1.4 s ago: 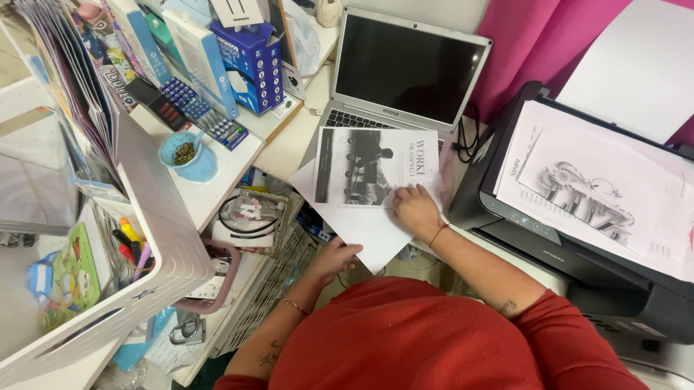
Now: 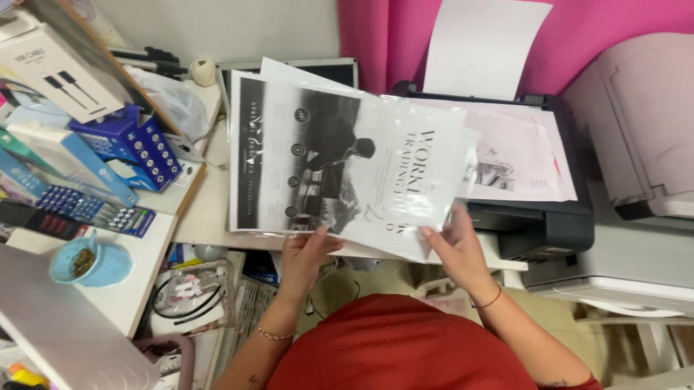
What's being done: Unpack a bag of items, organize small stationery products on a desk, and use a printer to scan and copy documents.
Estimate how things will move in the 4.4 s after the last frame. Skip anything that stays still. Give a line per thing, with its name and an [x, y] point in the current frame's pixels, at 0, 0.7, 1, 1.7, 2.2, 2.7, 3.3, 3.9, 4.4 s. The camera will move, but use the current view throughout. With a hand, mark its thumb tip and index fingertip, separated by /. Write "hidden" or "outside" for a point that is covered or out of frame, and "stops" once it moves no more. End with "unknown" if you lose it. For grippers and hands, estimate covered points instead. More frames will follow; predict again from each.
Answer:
stack of printed workbook sheets: [351, 163] [499, 146] [509, 145] [512, 138] stops
stack of blank white paper: [483, 49] [483, 49] [483, 49] [480, 71] outside [529, 213] [562, 328] [615, 311] [609, 329]
copier paper tray: [618, 297] [618, 297] [618, 297] [618, 297] [618, 297] [618, 297] [618, 297] [618, 297] [627, 274]
left hand: [316, 230]/[323, 231] [440, 159]/[422, 136] [459, 100]/[442, 84] [448, 73]/[441, 72] [478, 20]/[471, 18] [468, 178]/[475, 170] [509, 288]/[509, 275] [586, 292]/[587, 284] [571, 308]/[570, 298]
right hand: [429, 229]/[437, 199] [569, 166]/[576, 144] [562, 121]/[580, 92] [526, 78]/[527, 78] [590, 18]/[590, 14] [616, 228]/[641, 201] [650, 354]/[647, 344] [657, 322]/[654, 302] [621, 297]/[608, 278]

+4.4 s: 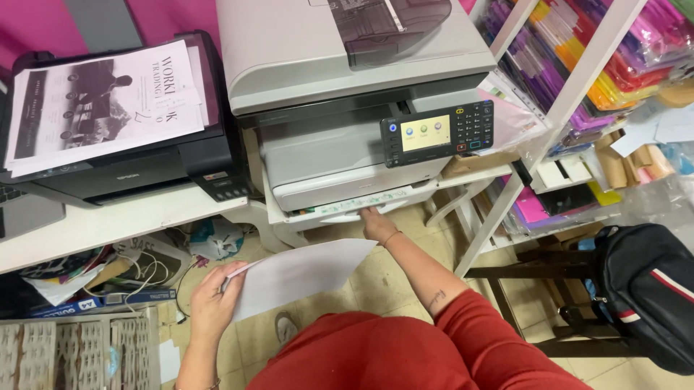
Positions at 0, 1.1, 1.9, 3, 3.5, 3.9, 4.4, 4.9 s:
stack of blank white paper: [300, 274] [289, 265] [347, 268] [352, 244] [353, 242] [353, 242] hidden hidden
copier paper tray: [356, 206] [370, 291] [371, 295] [371, 295] [371, 295] [370, 294] [355, 241] [344, 226]
left hand: [239, 274]/[241, 264] [203, 258]/[201, 249] [276, 248]/[280, 243] [306, 278]/[304, 268] [333, 288]/[322, 276] [334, 286]/[324, 271] [327, 268]/[321, 268] [308, 249]/[302, 232]
right hand: [369, 226]/[359, 212] [384, 264]/[385, 255] [429, 255]/[409, 255] [405, 257]/[405, 241] [391, 264]/[395, 248] [386, 320]/[379, 285] [374, 255]/[383, 253] [363, 237]/[367, 217]

